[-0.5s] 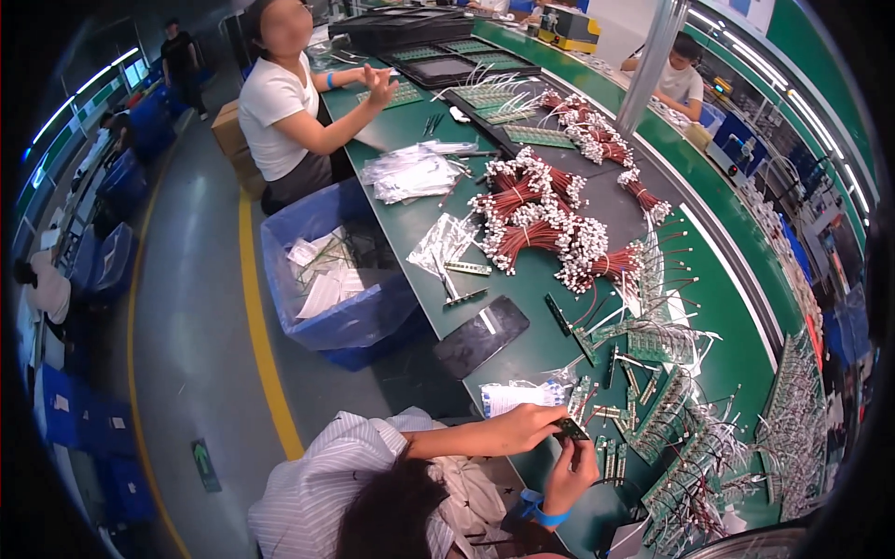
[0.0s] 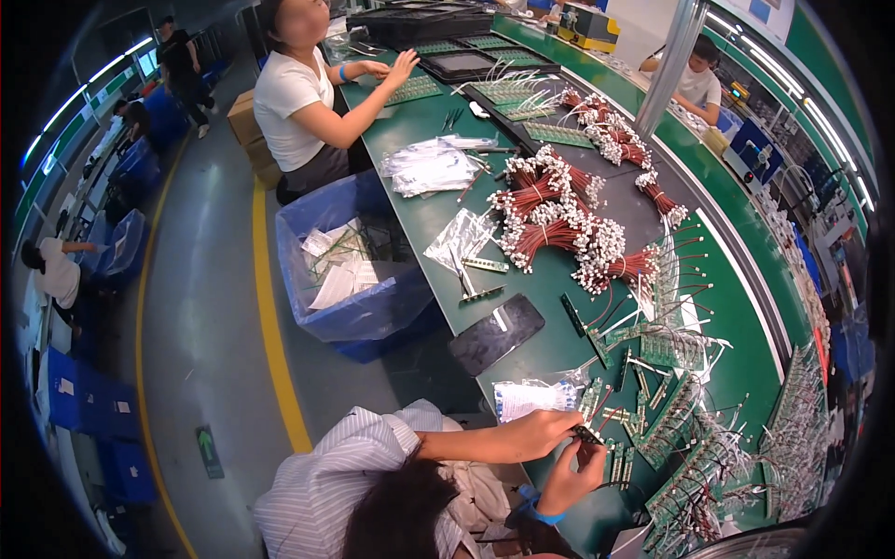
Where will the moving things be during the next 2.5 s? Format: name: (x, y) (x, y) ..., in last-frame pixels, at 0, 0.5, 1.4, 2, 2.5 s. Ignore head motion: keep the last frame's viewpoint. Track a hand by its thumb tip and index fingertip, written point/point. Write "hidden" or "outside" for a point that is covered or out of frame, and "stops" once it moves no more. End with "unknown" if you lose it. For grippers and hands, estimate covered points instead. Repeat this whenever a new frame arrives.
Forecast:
narrow green circuit board with wires: (586, 436) (571, 426) (558, 414) (562, 406) (583, 380)
narrow green circuit board strip: (587, 433) (574, 424) (561, 410) (565, 400) (537, 318)
left hand: (571, 437)/(578, 426) (556, 426)/(563, 416) (550, 417)/(556, 409) (550, 406)/(552, 400) (545, 325)/(546, 316)
right hand: (577, 441)/(586, 438) (565, 438)/(579, 433) (560, 430)/(569, 426) (567, 419)/(584, 414) (574, 391)/(583, 391)

